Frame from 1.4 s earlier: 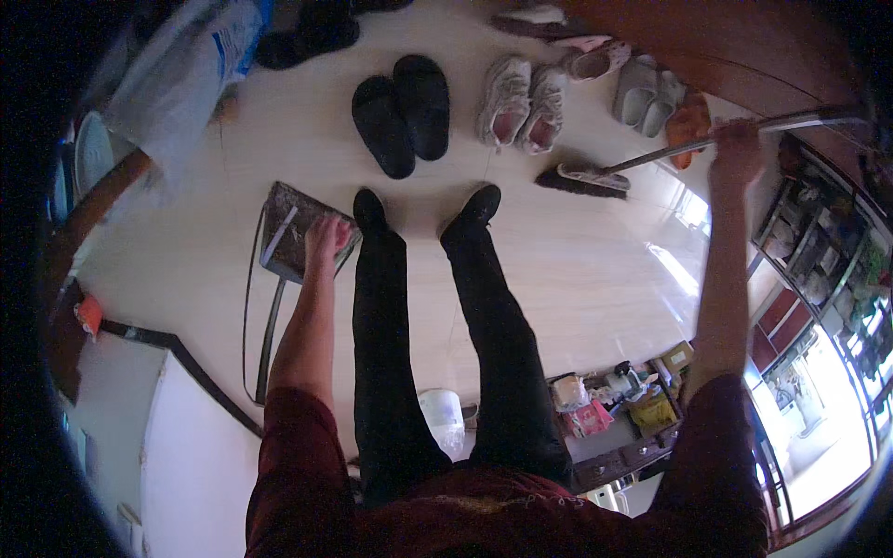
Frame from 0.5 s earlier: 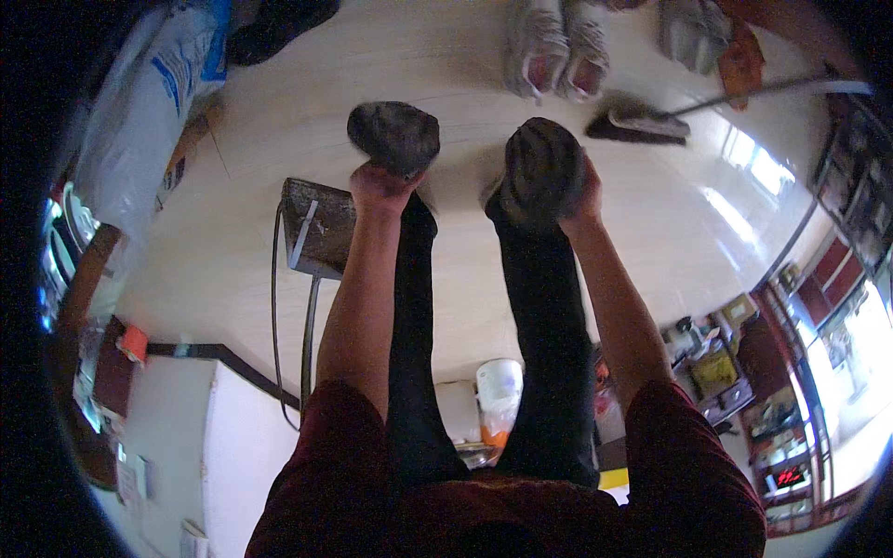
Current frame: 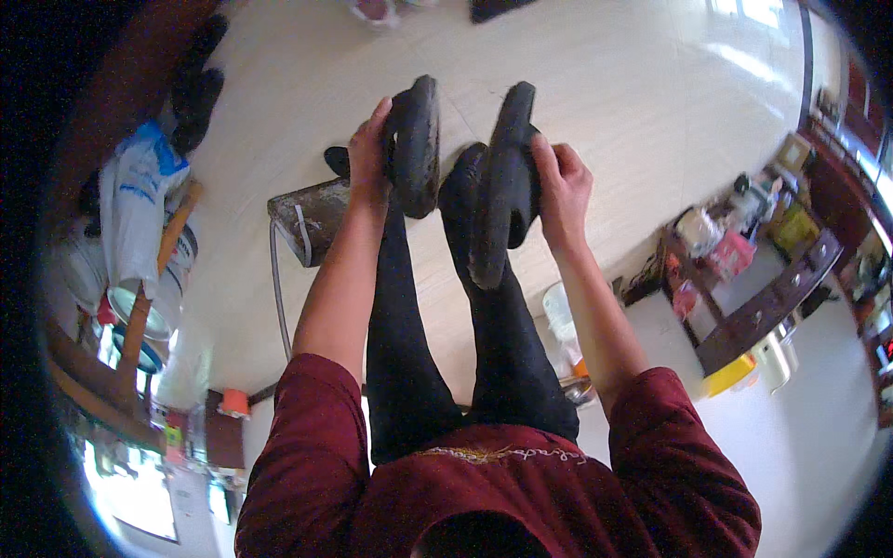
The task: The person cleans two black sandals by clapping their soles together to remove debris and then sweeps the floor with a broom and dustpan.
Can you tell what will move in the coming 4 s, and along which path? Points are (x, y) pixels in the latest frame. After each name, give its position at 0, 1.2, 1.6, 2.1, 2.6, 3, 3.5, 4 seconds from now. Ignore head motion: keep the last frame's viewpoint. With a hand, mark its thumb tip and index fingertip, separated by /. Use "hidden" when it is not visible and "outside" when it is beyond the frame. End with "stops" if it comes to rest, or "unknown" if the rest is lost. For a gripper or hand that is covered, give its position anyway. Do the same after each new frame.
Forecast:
black slide sandal: (414, 146) (587, 212) (588, 218) (600, 225) (614, 199) (574, 144) (541, 157) (566, 179)
black slide sandal: (505, 181) (603, 187) (598, 177) (595, 180) (602, 170) (606, 186) (592, 157) (607, 162)
left hand: (385, 106)/(402, 116) (591, 181)/(532, 154) (567, 189)/(542, 184) (573, 173)/(576, 173) (580, 188)/(570, 166) (540, 139)/(548, 138) (522, 139)/(527, 142) (548, 151)/(554, 148)
right hand: (539, 142)/(537, 168) (615, 173)/(603, 178) (608, 169)/(602, 175) (597, 165)/(615, 163) (592, 187)/(622, 158) (593, 211)/(626, 175) (590, 178)/(610, 145) (600, 173)/(615, 151)

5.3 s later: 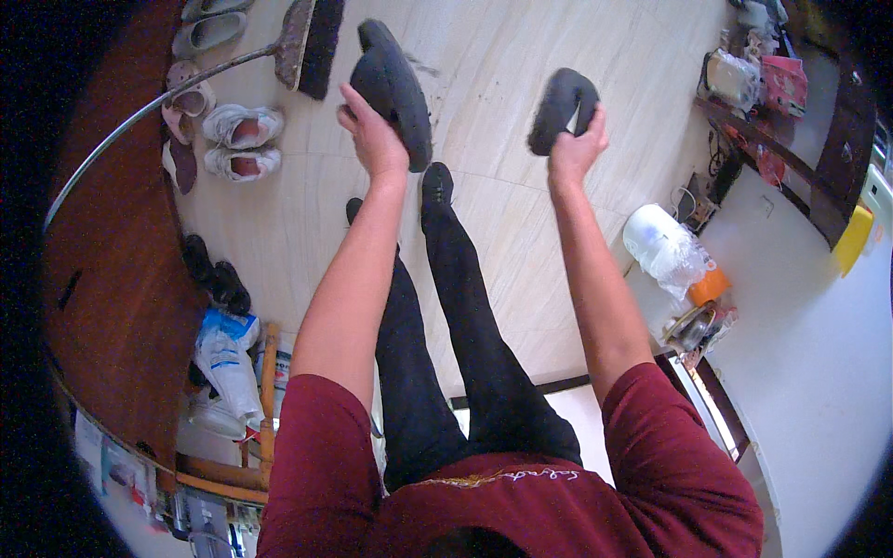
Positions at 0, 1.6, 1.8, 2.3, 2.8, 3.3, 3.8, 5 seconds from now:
black slide sandal: (392, 95) (430, 186) (426, 183) (392, 179) (371, 154) (424, 175) (395, 180) (378, 172)
black slide sandal: (562, 112) (471, 126) (502, 117) (501, 185) (413, 207) (465, 144) (516, 130) (432, 192)
left hand: (366, 84)/(361, 92) (421, 165)/(432, 152) (413, 177)/(427, 160) (370, 175)/(390, 161) (374, 167)/(397, 161) (402, 161)/(419, 154) (368, 159)/(396, 158) (367, 156)/(392, 151)
right hand: (560, 135)/(588, 98) (487, 141)/(479, 107) (516, 120)/(517, 95) (511, 200)/(515, 157) (462, 218)/(427, 181) (480, 163)/(462, 127) (526, 141)/(519, 122) (465, 203)/(435, 170)

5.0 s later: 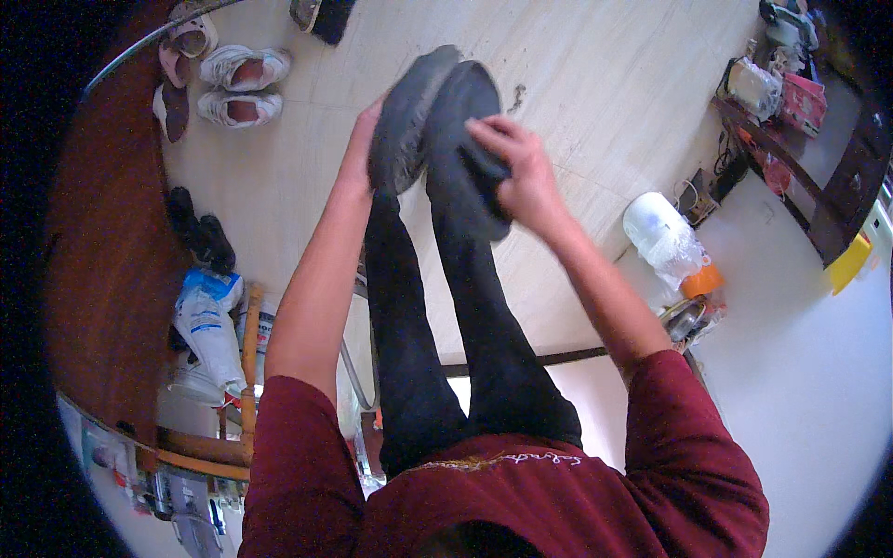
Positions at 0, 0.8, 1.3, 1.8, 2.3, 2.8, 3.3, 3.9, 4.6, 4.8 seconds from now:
black slide sandal: (406, 120) (423, 120) (427, 140) (415, 114) (457, 128) (421, 132) (391, 128) (415, 120) (421, 143) (386, 137)
black slide sandal: (466, 148) (482, 125) (541, 93) (535, 143) (504, 116) (538, 104) (563, 133) (472, 159) (521, 120) (442, 147)
left hand: (396, 100)/(424, 99) (409, 113)/(437, 108) (403, 123)/(427, 115) (391, 79)/(421, 72) (438, 105)/(465, 107) (396, 119)/(425, 102) (358, 117)/(388, 93) (404, 109)/(432, 109) (406, 125)/(433, 110) (409, 128)/(434, 116)
right hand: (501, 164)/(474, 124) (510, 142)/(494, 99) (551, 101)/(544, 81) (552, 159)/(551, 114) (514, 141)/(503, 103) (554, 111)/(546, 91) (571, 164)/(568, 132) (506, 177)/(496, 133) (546, 139)/(541, 88) (489, 168)/(475, 114)

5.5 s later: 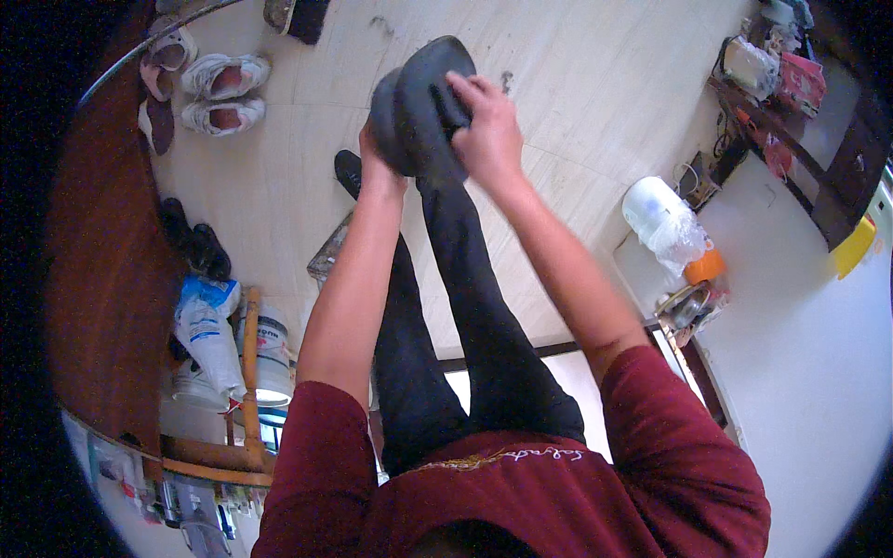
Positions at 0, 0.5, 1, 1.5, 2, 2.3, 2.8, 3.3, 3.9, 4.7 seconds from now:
black slide sandal: (388, 123) (386, 143) (375, 133) (400, 117) (386, 108) (437, 121) (388, 119) (424, 107) (391, 113) (377, 129)
black slide sandal: (435, 109) (437, 118) (425, 108) (507, 95) (524, 74) (473, 75) (540, 79) (496, 103) (446, 153) (559, 99)
left hand: (388, 107)/(414, 91) (382, 109)/(410, 91) (397, 96)/(417, 79) (376, 98)/(402, 78) (370, 89)/(392, 67) (402, 99)/(428, 88) (366, 97)/(395, 74) (381, 88)/(408, 77) (374, 106)/(399, 98) (336, 131)/(360, 106)
right hand: (475, 125)/(462, 77) (483, 134)/(470, 74) (470, 111)/(455, 62) (523, 102)/(525, 62) (525, 84)/(536, 59) (500, 85)/(499, 50) (543, 102)/(543, 77) (523, 127)/(508, 76) (500, 162)/(466, 118) (588, 119)/(574, 94)

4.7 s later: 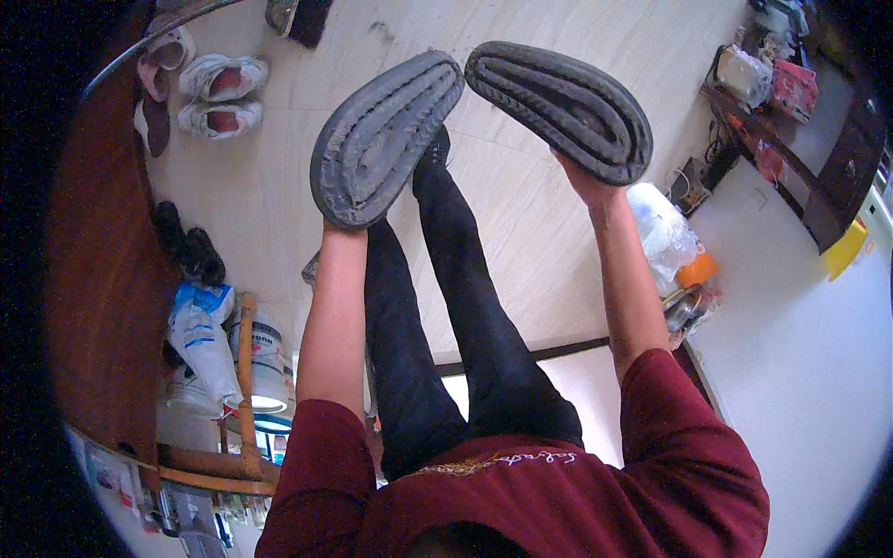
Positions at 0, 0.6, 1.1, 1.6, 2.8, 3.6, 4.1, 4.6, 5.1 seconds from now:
black slide sandal: (384, 138) (444, 150) (399, 144) (373, 138) (418, 137) (391, 138) (439, 145) (431, 124) (473, 106)
black slide sandal: (562, 110) (505, 110) (539, 104) (550, 134) (477, 126) (563, 131) (503, 125) (489, 152) (520, 112)
left hand: (342, 139)/(366, 114) (412, 129)/(432, 123) (369, 137)/(399, 116) (333, 138)/(358, 114) (384, 124)/(408, 112) (358, 130)/(387, 106) (415, 119)/(437, 112) (404, 107)/(433, 104) (436, 74)/(456, 66)
right hand: (591, 130)/(577, 106) (517, 135)/(509, 92) (544, 115)/(546, 92) (594, 163)/(573, 140) (503, 147)/(488, 108) (565, 165)/(572, 135) (520, 154)/(510, 113) (519, 181)/(502, 139) (541, 121)/(555, 86)

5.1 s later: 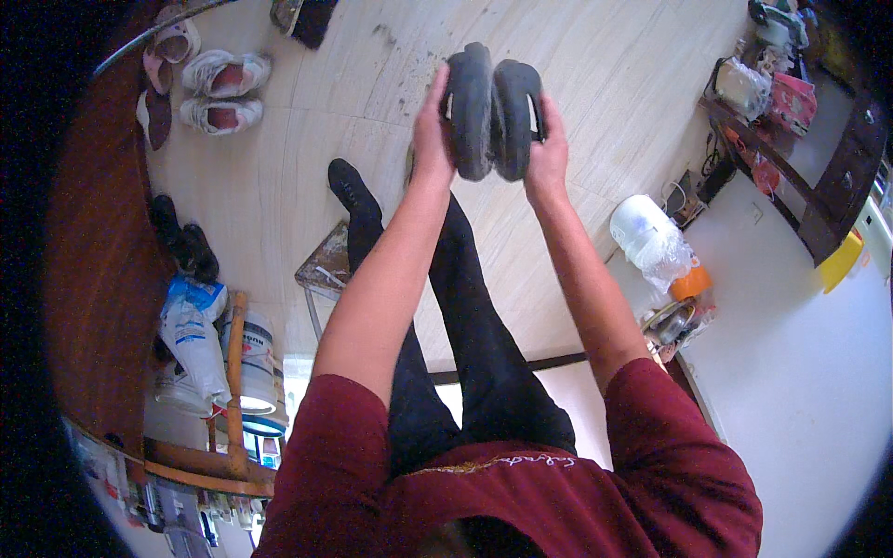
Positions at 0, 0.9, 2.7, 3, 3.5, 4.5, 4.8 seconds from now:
black slide sandal: (469, 112) (369, 131) (260, 267) (245, 249) (222, 215) (206, 211) (206, 211)
black slide sandal: (515, 119) (538, 116) (285, 217) (253, 196) (211, 177) (196, 183) (196, 183)
broom with metal handle: (301, 18) (301, 18) (301, 18) (301, 18) (301, 18) (301, 18) (256, 30)
left hand: (433, 78)/(453, 72) (342, 148)/(363, 125) (260, 274)/(267, 248) (241, 250)/(247, 237) (208, 230)/(221, 215) (247, 226)/(253, 218) (312, 248)/(320, 237)
right hand: (536, 128)/(551, 94) (553, 133)/(548, 108) (288, 256)/(295, 228) (246, 212)/(263, 195) (196, 192)/(223, 170) (232, 126)/(234, 116) unknown

